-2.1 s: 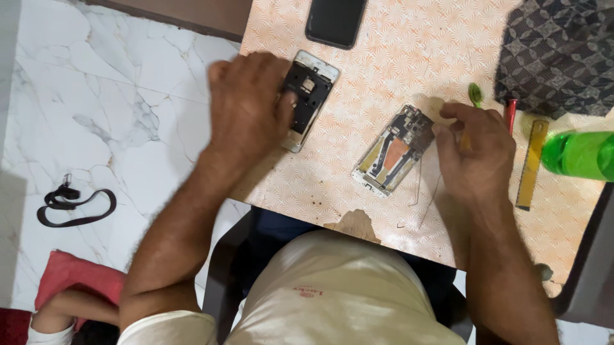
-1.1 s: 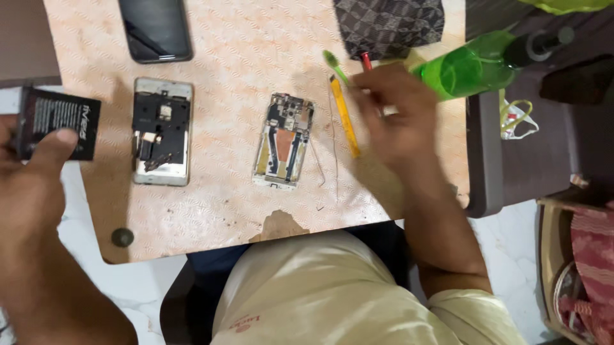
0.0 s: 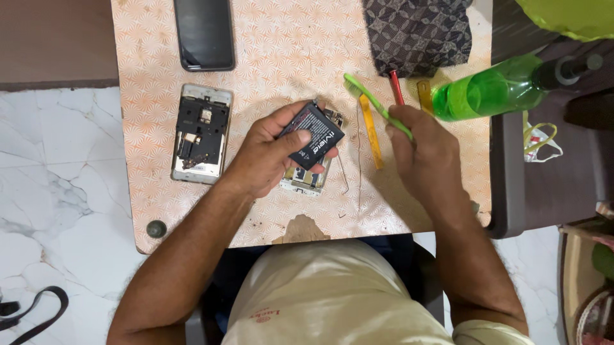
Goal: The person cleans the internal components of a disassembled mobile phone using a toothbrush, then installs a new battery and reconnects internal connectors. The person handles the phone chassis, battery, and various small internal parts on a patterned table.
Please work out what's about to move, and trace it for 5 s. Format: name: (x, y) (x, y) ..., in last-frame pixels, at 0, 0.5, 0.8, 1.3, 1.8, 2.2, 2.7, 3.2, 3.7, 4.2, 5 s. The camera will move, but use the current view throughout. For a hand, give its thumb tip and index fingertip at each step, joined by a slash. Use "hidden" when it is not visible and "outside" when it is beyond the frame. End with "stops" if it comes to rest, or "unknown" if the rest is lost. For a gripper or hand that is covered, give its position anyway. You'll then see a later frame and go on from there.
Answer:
black Riviera phone battery: (311, 135) (314, 141) (316, 143) stops
green toothbrush: (381, 108) (377, 126) (363, 121) (355, 127) (362, 120) (379, 111) (366, 116) (364, 123) (373, 117) (358, 125) (359, 128)
right hand: (390, 129)/(397, 113) (383, 140)/(382, 115) (375, 127)/(364, 112) (370, 123)/(365, 120) (371, 125)/(363, 118) (389, 120)/(386, 108) (377, 125)/(370, 113) (374, 128)/(366, 121) (382, 127)/(378, 112) (370, 133)/(363, 121) (376, 130)/(367, 120)

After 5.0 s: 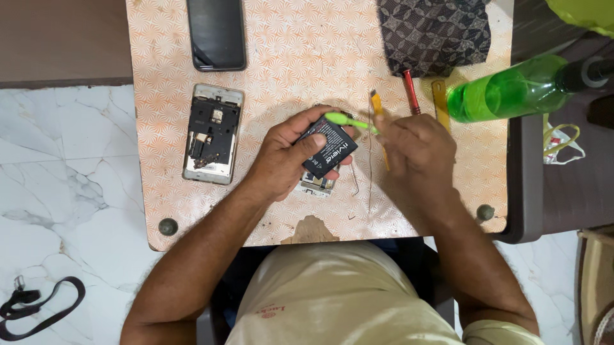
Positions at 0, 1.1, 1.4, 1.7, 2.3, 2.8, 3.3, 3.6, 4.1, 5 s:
black Riviera phone battery: (327, 147) (325, 144) (324, 143) (325, 143) (323, 143) (323, 144) (323, 145) (323, 144) (303, 137) (295, 122)
green toothbrush: (369, 127) (367, 123) (367, 123) (372, 119) (367, 119) (363, 124) (367, 123) (373, 119) (408, 129) (419, 129)
left hand: (323, 136)/(336, 108) (320, 134)/(332, 103) (320, 133)/(332, 105) (321, 134)/(332, 105) (320, 134)/(332, 106) (319, 134)/(331, 106) (319, 136)/(331, 108) (319, 134)/(330, 106) (278, 111)/(313, 104) (279, 117)/(297, 109)
right hand: (387, 130)/(377, 120) (380, 129)/(374, 117) (384, 128)/(373, 115) (381, 127)/(373, 116) (383, 128)/(376, 117) (377, 130)/(371, 120) (385, 130)/(377, 120) (383, 129)/(376, 120) (421, 148)/(417, 124) (349, 179)/(353, 159)

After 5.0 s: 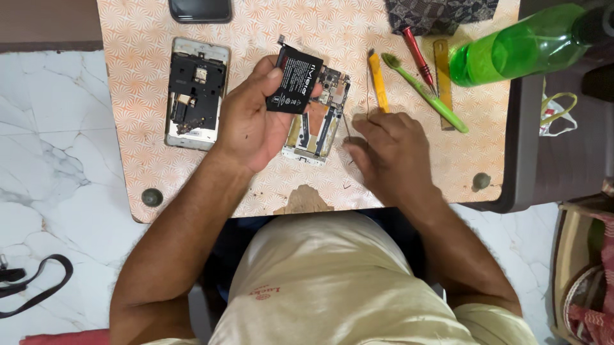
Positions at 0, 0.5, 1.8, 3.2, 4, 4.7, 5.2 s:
black Riviera phone battery: (294, 80) (294, 114) (325, 135) (349, 165) (410, 107) (349, 151) (342, 149)
white phone chassis with exposed circuit board: (318, 115) (318, 115) (318, 115) (322, 114) (326, 116) (323, 100) (324, 101)
left hand: (275, 74)/(295, 66) (308, 142)/(304, 108) (333, 156)/(317, 105) (319, 112)/(298, 74) (309, 112)/(324, 84) (308, 109)/(322, 80) (309, 111)/(324, 78)
right hand: (350, 147)/(355, 125) (358, 137)/(355, 118) (330, 158)/(332, 127) (361, 160)/(361, 159) (425, 117)/(409, 96) (360, 161)/(362, 149) (354, 160)/(358, 152)

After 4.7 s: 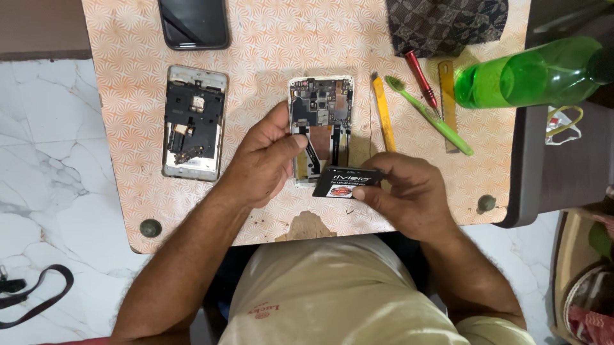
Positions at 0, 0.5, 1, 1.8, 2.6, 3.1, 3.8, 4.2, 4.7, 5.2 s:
black Riviera phone battery: (347, 183) (340, 182) (334, 177) (327, 160) (325, 154) (322, 154) (320, 153) (320, 155) (312, 147) (310, 137)
white phone chassis with exposed circuit board: (320, 132) (322, 134) (323, 134) (318, 130) (318, 130) (318, 133) (317, 133) (318, 136) (307, 126) (301, 115)
left hand: (305, 142)/(319, 113) (306, 144)/(320, 112) (301, 146)/(322, 113) (289, 134)/(317, 107) (293, 148)/(313, 111) (295, 148)/(315, 111) (307, 149)/(318, 114) (301, 149)/(314, 112) (292, 146)/(305, 106) (293, 140)/(297, 99)
right hand: (359, 193)/(360, 182) (352, 194)/(356, 185) (347, 188)/(350, 178) (343, 163)/(347, 145) (341, 157)/(345, 140) (339, 153)/(343, 136) (339, 153)/(350, 134) (350, 163)/(348, 131) (343, 191)/(355, 142) (342, 159)/(354, 134)

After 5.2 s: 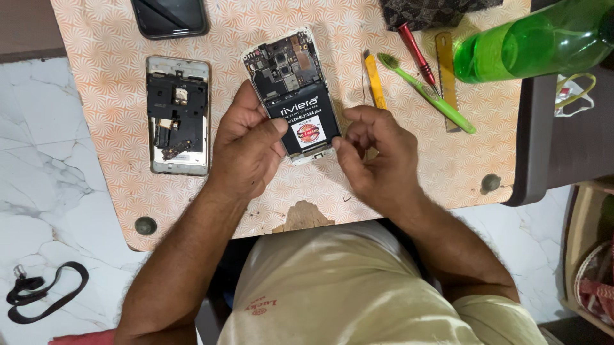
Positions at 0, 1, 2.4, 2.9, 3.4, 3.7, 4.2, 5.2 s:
black Riviera phone battery: (302, 119) (303, 119) (307, 117) (312, 123) (313, 129) (319, 131) (323, 138) (319, 127)
white phone chassis with exposed circuit board: (292, 95) (292, 96) (298, 94) (305, 102) (306, 108) (316, 109) (318, 114) (313, 103)
left hand: (284, 123)/(285, 79) (282, 120)/(281, 78) (287, 123)/(286, 76) (294, 129)/(298, 81) (295, 131)/(303, 86) (301, 136)/(312, 94) (303, 143)/(313, 96) (316, 154)/(301, 70)
right hand: (338, 141)/(349, 113) (346, 142)/(351, 114) (351, 142)/(355, 144) (381, 130)/(381, 127) (405, 104)/(405, 98) (388, 121)/(407, 80) (340, 135)/(346, 91) (334, 161)/(342, 88)

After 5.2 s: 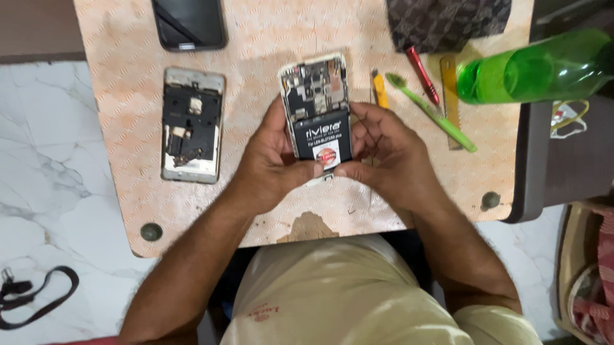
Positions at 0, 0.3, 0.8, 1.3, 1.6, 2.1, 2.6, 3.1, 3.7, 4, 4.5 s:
black Riviera phone battery: (323, 141) (319, 141) (324, 142) (330, 149) (330, 148) (328, 149) (329, 151) (331, 153) (332, 153) (333, 153) (328, 152)
white phone chassis with exposed circuit board: (319, 118) (314, 120) (319, 118) (330, 125) (330, 125) (328, 126) (332, 128) (333, 130) (335, 132) (335, 132) (327, 129)
left hand: (321, 166)/(309, 87) (317, 159)/(299, 84) (318, 157)/(289, 81) (323, 166)/(302, 90) (322, 165)/(301, 92) (322, 165)/(301, 92) (322, 166)/(305, 94) (322, 167)/(307, 94) stops
right hand: (337, 174)/(346, 105) (339, 169)/(345, 109) (342, 162)/(343, 115) (357, 137)/(377, 92) (354, 137)/(358, 118) (355, 140)/(371, 115) (363, 126)/(374, 104) stops

